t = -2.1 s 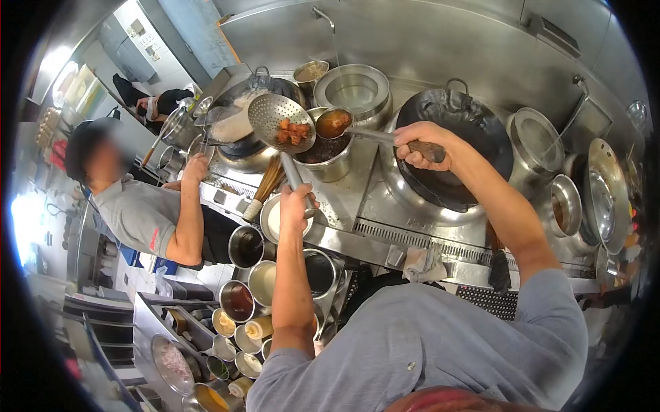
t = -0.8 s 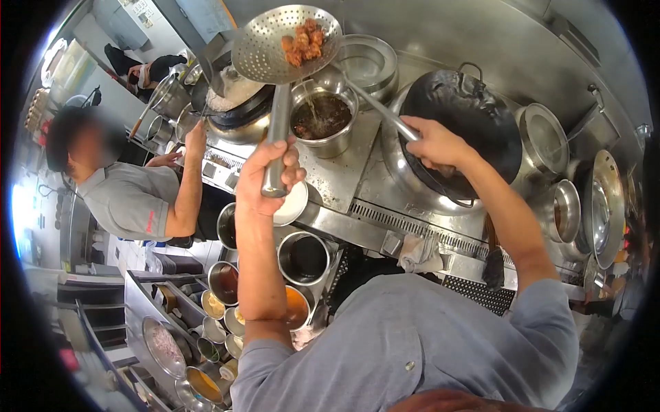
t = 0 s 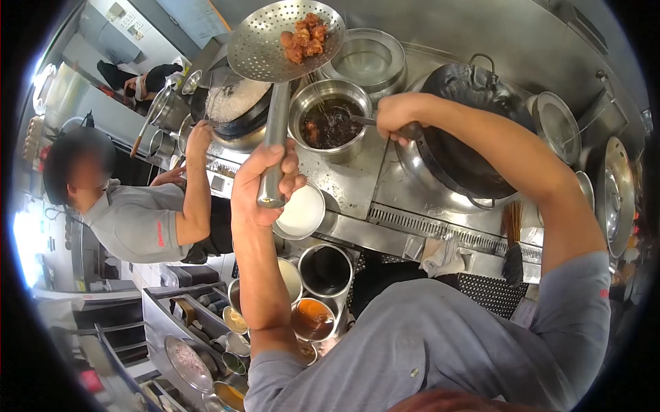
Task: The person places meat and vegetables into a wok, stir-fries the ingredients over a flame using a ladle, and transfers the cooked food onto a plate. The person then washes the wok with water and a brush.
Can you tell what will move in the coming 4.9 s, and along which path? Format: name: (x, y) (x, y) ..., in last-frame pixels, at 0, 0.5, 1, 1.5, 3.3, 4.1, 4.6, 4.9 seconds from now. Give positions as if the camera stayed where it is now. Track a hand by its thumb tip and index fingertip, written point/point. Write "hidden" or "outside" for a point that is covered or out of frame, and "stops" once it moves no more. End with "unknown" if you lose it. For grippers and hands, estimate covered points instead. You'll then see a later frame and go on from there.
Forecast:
perforated steel skimmer: (286, 41) (284, 47) (285, 62) (285, 89) (330, 120) (351, 113) (482, 102) (486, 80)
long steel ladle: (335, 115) (332, 132) (329, 124) (343, 119) (343, 92) (447, 88) (518, 147) (543, 129)
batch of fried meat pieces: (304, 38) (299, 46) (298, 60) (296, 85) (329, 108) (346, 104) (477, 125) (472, 140)
left hand: (274, 148)/(290, 143) (270, 151)/(292, 144) (282, 160)/(295, 157) (294, 180)/(301, 180) (322, 191)/(340, 184) (357, 194)/(365, 190) (455, 205)/(449, 187) (470, 193)/(464, 174)
right hand: (392, 134)/(395, 140) (363, 139)/(370, 143) (387, 144)/(391, 148) (408, 152)/(412, 155) (391, 221)/(389, 192) (444, 227)/(451, 194) (495, 234)/(496, 213) (508, 238)/(520, 217)

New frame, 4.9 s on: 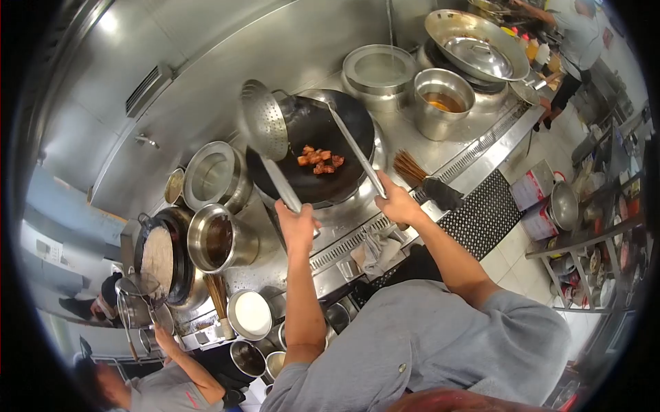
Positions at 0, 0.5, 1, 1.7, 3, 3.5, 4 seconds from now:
perforated steel skimmer: (263, 121) (398, 75) (449, 79) (400, 95) stops
long steel ladle: (316, 105) (316, 128) (315, 112) (180, 232) (191, 248) (195, 249) (190, 253)
left hand: (309, 207)/(296, 199) (430, 146)/(432, 138) (476, 126)/(470, 128) (274, 282)/(277, 282) (255, 294)/(261, 295) stops
right hand: (377, 199)/(374, 174) (390, 208)/(378, 202) (400, 190)/(383, 176) (266, 212)/(244, 200) (245, 230)/(231, 222) (240, 227)/(233, 220) (227, 226)/(224, 223)

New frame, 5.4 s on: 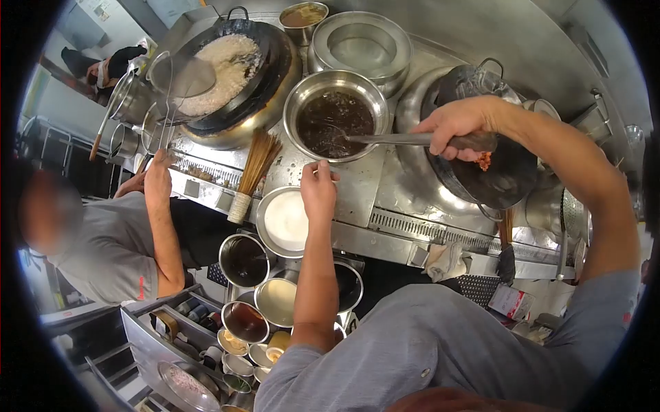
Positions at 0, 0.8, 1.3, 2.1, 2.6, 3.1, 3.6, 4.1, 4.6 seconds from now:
long steel ladle: (328, 134) (350, 129) (350, 137) (355, 143) (357, 135) (510, 100) (514, 95) (350, 78) (325, 115)
small scoop of fried meat pieces: hidden (342, 143) (343, 146) (345, 150) (338, 145) (467, 94) (506, 144) hidden hidden
left hand: (324, 163)/(327, 168) (326, 160)/(329, 169) (325, 160)/(326, 168) (324, 193)/(325, 199) (325, 200)/(326, 204) (365, 219)/(363, 224) (389, 204)/(386, 205) (352, 212)/(351, 211) (338, 204)/(338, 204)
right hand: (440, 154)/(415, 145) (484, 198)/(448, 181) (493, 223)/(457, 186) (499, 232)/(470, 190) (488, 233)/(455, 197) (548, 242)/(529, 210) (537, 246)/(536, 212) (488, 181)/(469, 141) (471, 125)/(435, 115)

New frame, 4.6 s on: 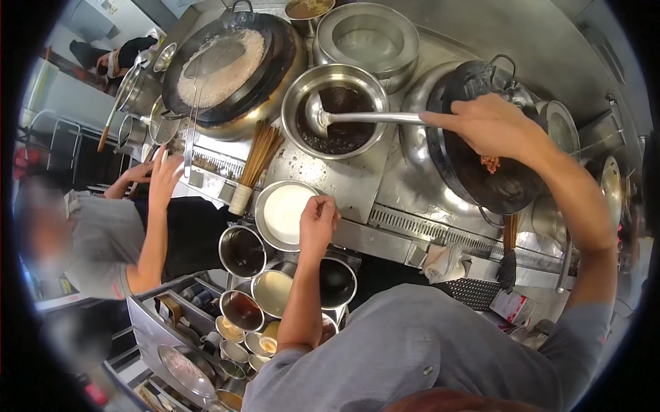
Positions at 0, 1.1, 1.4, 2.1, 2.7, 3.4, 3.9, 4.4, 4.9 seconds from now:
long steel ladle: (317, 113) (331, 112) (324, 109) (340, 98) (349, 90) (361, 83) (359, 84) (350, 82) (355, 85)
single fried meat piece: hidden hidden hidden hidden hidden (353, 82) (352, 87) (339, 85) (337, 83)
left hand: (332, 202)/(333, 201) (326, 200)/(329, 200) (326, 203)/(328, 203) (339, 208)/(340, 209) (340, 211)/(342, 211) (348, 207)/(349, 209) (350, 204)/(350, 205) (352, 206)/(353, 207) (358, 211)/(358, 211)
right hand: (472, 128)/(433, 115) (441, 92)/(420, 94) (459, 103)/(429, 98) (493, 121)/(459, 105) (498, 132)/(478, 110) (513, 131)/(495, 104) (518, 128)/(499, 103) (518, 133)/(503, 107) (533, 139)/(518, 111)

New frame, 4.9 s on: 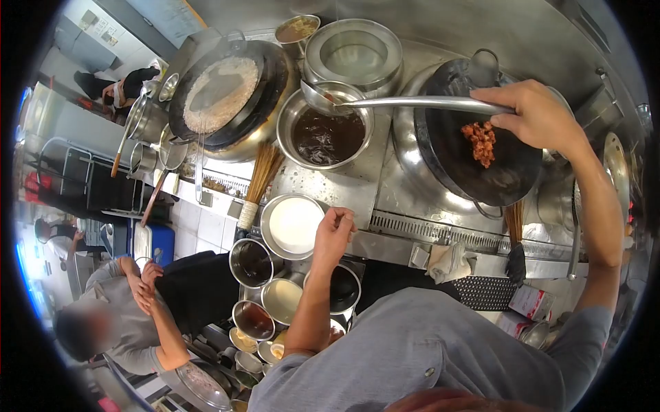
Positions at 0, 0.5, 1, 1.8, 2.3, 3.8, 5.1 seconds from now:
perforated steel skimmer: hidden (585, 199) (585, 199) (585, 199) (585, 199) (440, 200) (395, 206)
long steel ladle: (325, 99) (316, 88) (328, 80) (519, 94) (545, 112) (581, 196) (552, 247)
single fried meat piece: (331, 99) (342, 91) (354, 81) (449, 119) (449, 119) hidden hidden
left hand: (351, 214)/(351, 215) (349, 211)/(351, 215) (387, 270)/(400, 254) (405, 300)/(422, 273) (434, 304)/(439, 280) (464, 336)/(454, 324) outside
right hand: (501, 120)/(481, 96) (514, 103)/(490, 73) (527, 97)/(504, 68) (541, 250)/(541, 237) (520, 276)/(522, 264) (554, 263)/(552, 263) (516, 265)/(524, 267)

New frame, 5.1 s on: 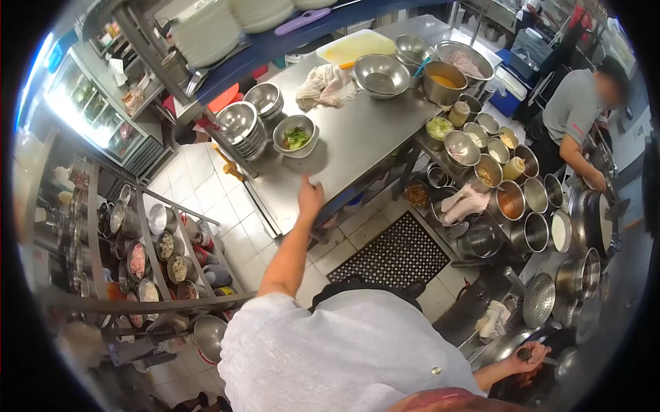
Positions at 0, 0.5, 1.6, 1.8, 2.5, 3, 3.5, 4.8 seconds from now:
long steel ladle: (566, 364) (536, 375) (551, 408) hidden hidden (572, 368) (582, 343) (537, 191)
small steel bowl: (296, 136) (294, 134) (578, 368) (568, 380) hidden (349, 171) hidden hidden
chopped green vegetables: (296, 138) (295, 135) (512, 356) (529, 373) stops
white square dish: hidden hidden hidden hidden (298, 138) (298, 138) (296, 135) (424, 112)
left hand: (320, 184)/(311, 172) (298, 153)/(294, 150) (579, 349)/(571, 356) (572, 360)/(567, 369) unknown
right hand: (548, 350)/(542, 357) (519, 361)/(511, 367) outside/(489, 410) outside outside (553, 342)/(549, 348) (551, 321)/(550, 323) (506, 262)/(506, 259)

